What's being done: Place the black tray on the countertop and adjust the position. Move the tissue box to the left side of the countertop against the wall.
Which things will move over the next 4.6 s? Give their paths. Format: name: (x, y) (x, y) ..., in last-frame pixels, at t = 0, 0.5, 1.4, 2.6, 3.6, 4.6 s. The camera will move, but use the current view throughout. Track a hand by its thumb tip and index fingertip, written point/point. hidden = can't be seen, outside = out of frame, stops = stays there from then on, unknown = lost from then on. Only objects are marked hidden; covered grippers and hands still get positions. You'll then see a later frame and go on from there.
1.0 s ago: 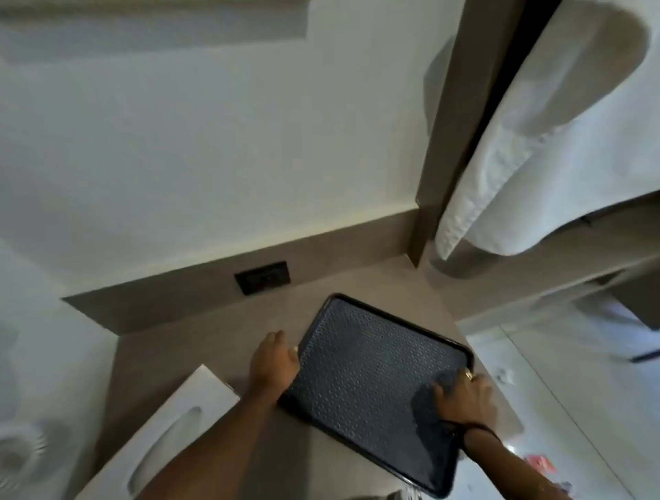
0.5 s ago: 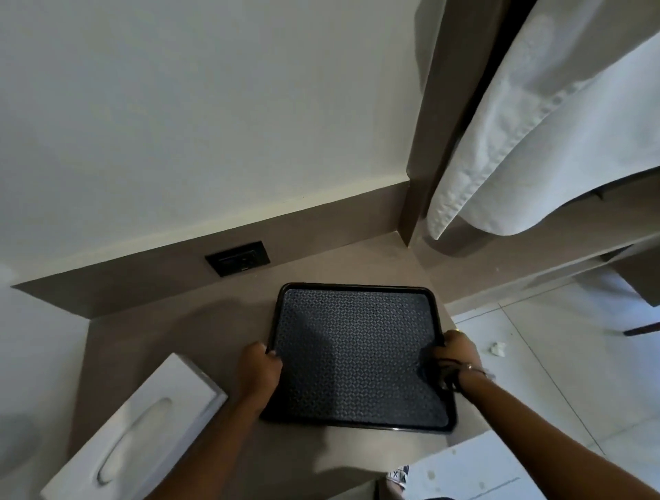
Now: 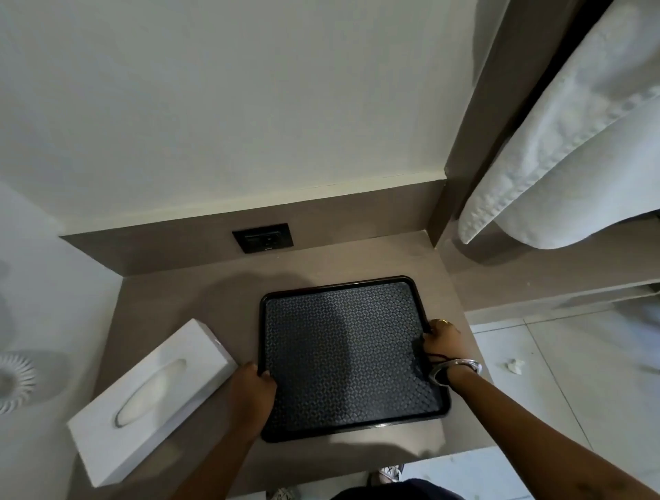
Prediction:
black rectangular tray: (349, 357) (349, 354) (329, 298) stops
white tissue box: (152, 397) (152, 397) (152, 397) (155, 394) (119, 355) (114, 320)
left hand: (264, 374)/(261, 387) (333, 451)/(314, 402) (317, 378)/(295, 344) (167, 438)/(141, 363) (171, 367)/(118, 339) (155, 343)/(121, 317)
right hand: (427, 335)/(426, 338) (377, 446)/(392, 397) (352, 372)/(366, 336) (273, 454)/(277, 397) stops

